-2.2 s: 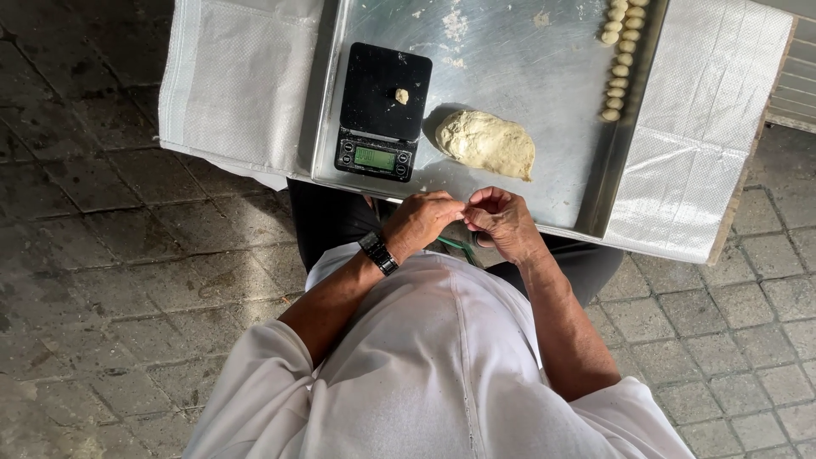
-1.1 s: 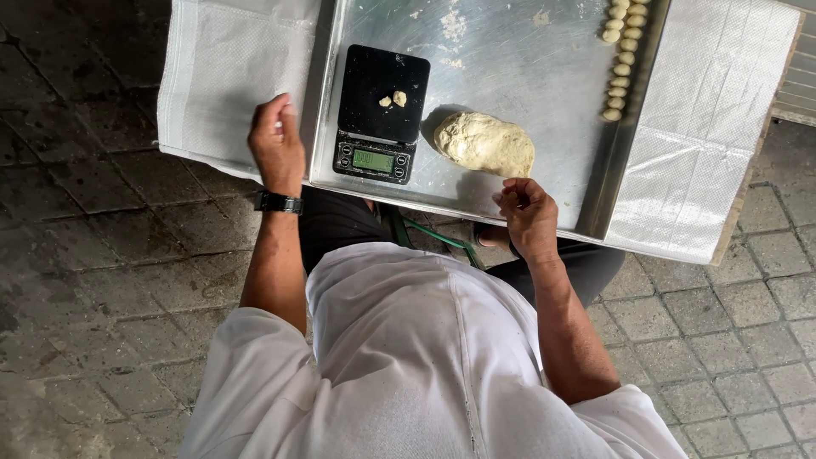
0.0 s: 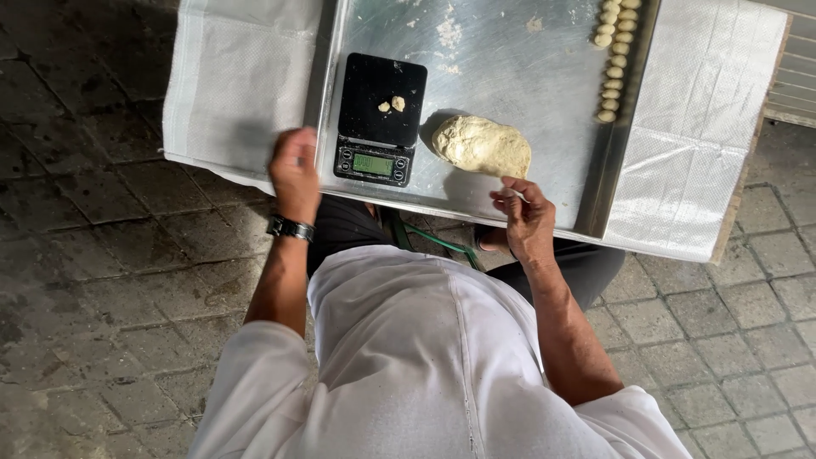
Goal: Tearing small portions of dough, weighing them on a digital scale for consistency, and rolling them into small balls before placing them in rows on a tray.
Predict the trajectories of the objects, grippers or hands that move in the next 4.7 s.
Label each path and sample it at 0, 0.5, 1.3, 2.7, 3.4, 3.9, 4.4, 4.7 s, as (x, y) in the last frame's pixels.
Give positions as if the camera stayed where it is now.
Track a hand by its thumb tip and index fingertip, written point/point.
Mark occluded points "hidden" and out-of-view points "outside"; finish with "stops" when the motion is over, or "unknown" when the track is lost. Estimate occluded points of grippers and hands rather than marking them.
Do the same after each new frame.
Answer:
left hand: (309, 137)/(313, 129) (449, 217)/(454, 201) (372, 107)/(384, 97) (406, 117)/(409, 83) (501, 198)/(513, 202) (468, 166)/(458, 129) (399, 170)/(439, 103) (407, 164)/(477, 133)
right hand: (506, 187)/(501, 181) (449, 212)/(452, 208) (495, 190)/(490, 183) (510, 184)/(503, 177) (528, 140)/(522, 110) (465, 149)/(495, 94) (430, 211)/(458, 123) (412, 212)/(429, 114)

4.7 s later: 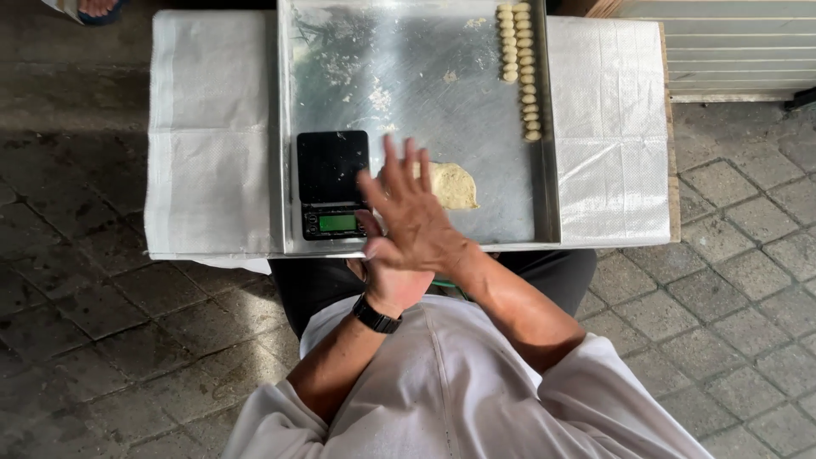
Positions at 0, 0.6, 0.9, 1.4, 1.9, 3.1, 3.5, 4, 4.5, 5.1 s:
left hand: (354, 214)/(409, 176) (326, 206)/(359, 154) (339, 221)/(383, 171) (326, 206)/(372, 154) (320, 194)/(358, 139) (349, 207)/(393, 158) (352, 273)/(352, 192) (361, 269)/(367, 171) (349, 241)/(355, 173) (334, 178)/(370, 133)
right hand: (364, 253)/(356, 169) (358, 308)/(342, 225) (367, 253)/(365, 169) (382, 247)/(384, 165) (377, 273)/(371, 188) (399, 231)/(402, 154) (373, 271)/(362, 197) (368, 264)/(356, 189) (370, 247)/(363, 162) (361, 286)/(341, 188)

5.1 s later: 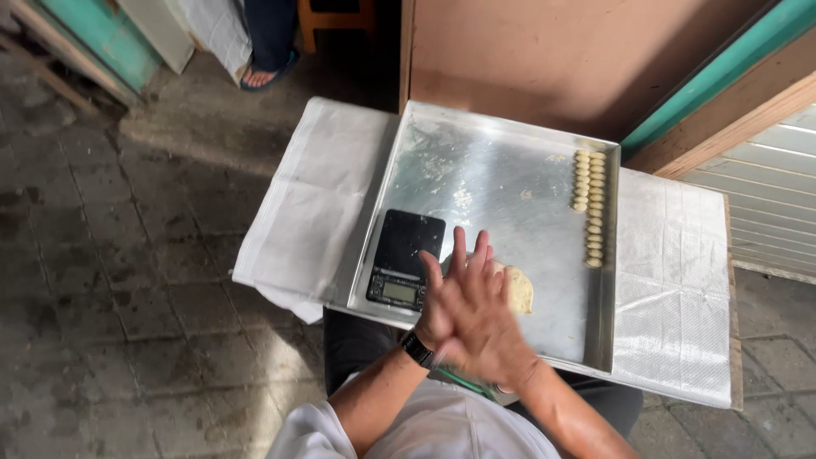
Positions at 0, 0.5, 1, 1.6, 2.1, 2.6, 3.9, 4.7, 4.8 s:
left hand: (423, 254)/(461, 226) (435, 287)/(469, 240) (418, 265)/(464, 231) (437, 263)/(503, 239) (424, 251)/(467, 215) (419, 257)/(478, 225) (418, 243)/(467, 206) (455, 233)/(478, 206) (461, 258)/(477, 225)
right hand: (428, 354)/(432, 264) (424, 371)/(422, 300) (417, 371)/(396, 285) (459, 303)/(479, 238) (429, 358)/(431, 259) (401, 356)/(408, 271) (451, 309)/(479, 236) (403, 381)/(389, 311) (411, 356)/(410, 275)

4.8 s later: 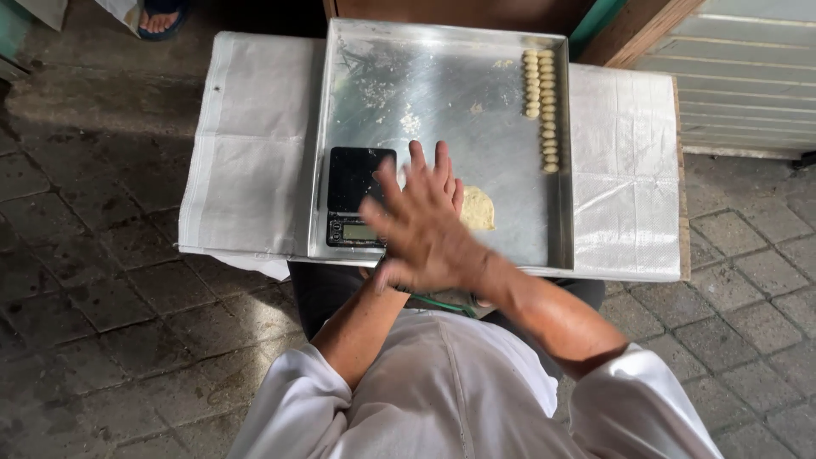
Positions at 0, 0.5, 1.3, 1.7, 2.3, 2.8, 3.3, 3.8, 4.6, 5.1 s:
small dough piece: hidden (435, 229) (473, 206) (502, 180) (531, 123) stops
left hand: (411, 180)/(425, 143) (375, 179)/(426, 148) (467, 198)/(474, 186) (501, 183)/(502, 174) (527, 128)/(530, 118) (530, 134)/(530, 120) (530, 128)/(526, 121) (508, 119)/(507, 110) (526, 128)/(529, 120) (519, 126)/(523, 115)
right hand: (375, 287)/(356, 205) (436, 176)/(436, 110) (474, 215)/(475, 202) (508, 199)/(516, 185) (498, 215)/(501, 203) (498, 218)/(500, 206) (498, 217)/(501, 205) (704, 125)/(718, 137) (552, 183)/(561, 166) (550, 181)/(559, 165)

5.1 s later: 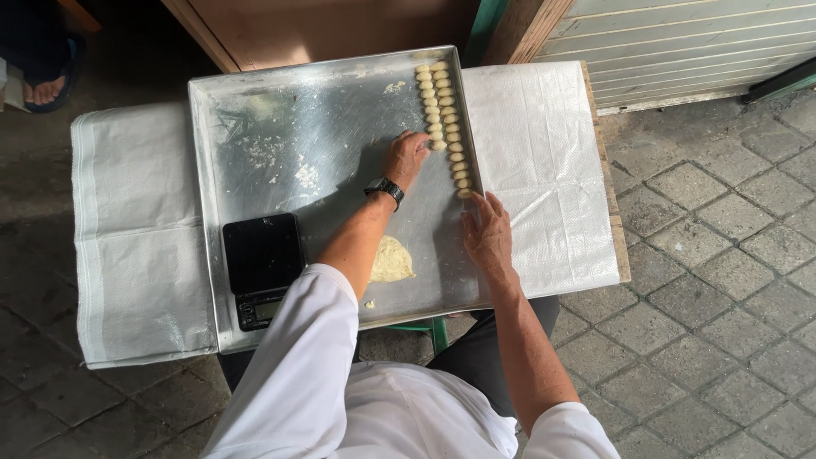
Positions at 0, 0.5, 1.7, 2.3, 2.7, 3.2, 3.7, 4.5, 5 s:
small dough piece: hidden hidden (439, 298) (402, 288) (365, 293) (363, 312) (384, 304) (338, 275) (271, 264)
left hand: (430, 151)/(430, 140) (322, 239)/(327, 230) (419, 270)/(418, 251) (354, 356)/(339, 315) (345, 336)/(328, 302) (366, 333)/(361, 313) (344, 332)/(341, 335) (355, 327)/(360, 312) (293, 354)/(300, 346)
right hand: (466, 213)/(472, 193) (413, 260)/(413, 258) (434, 296)/(439, 286) (400, 288)/(403, 268) (363, 301)/(366, 279) (356, 319)/(364, 303) (372, 315)/(374, 298) (339, 279)/(337, 263) (269, 273)/(268, 251)

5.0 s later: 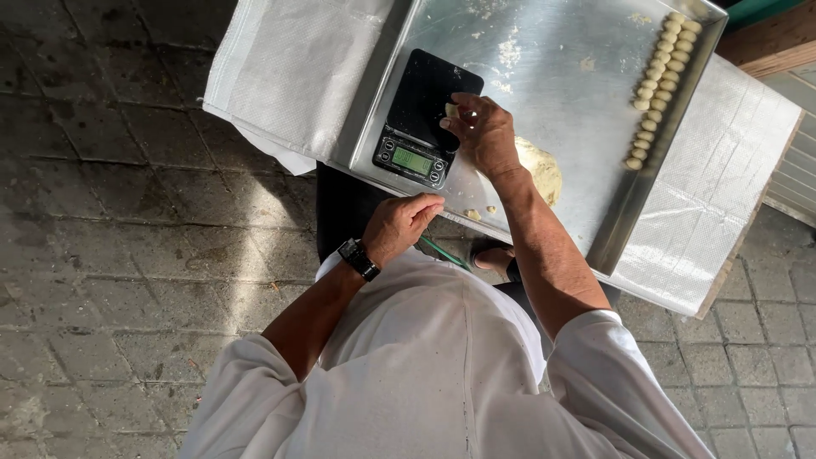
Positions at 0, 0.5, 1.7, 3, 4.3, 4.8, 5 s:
small dough piece: (453, 111) (442, 118) (442, 118) (467, 173) (435, 108) stops
left hand: (435, 206)/(444, 203) (386, 132)/(390, 134) (425, 111)/(426, 108) (463, 174)/(471, 171) (342, 80)/(352, 75) (380, 80)/(385, 73) (429, 103)/(424, 81)
right hand: (442, 119)/(453, 97) (528, 207)/(523, 205) (528, 205)/(523, 202) (469, 178)/(472, 170) (529, 203)/(529, 209) (530, 203)/(528, 211) (540, 200)/(536, 209)

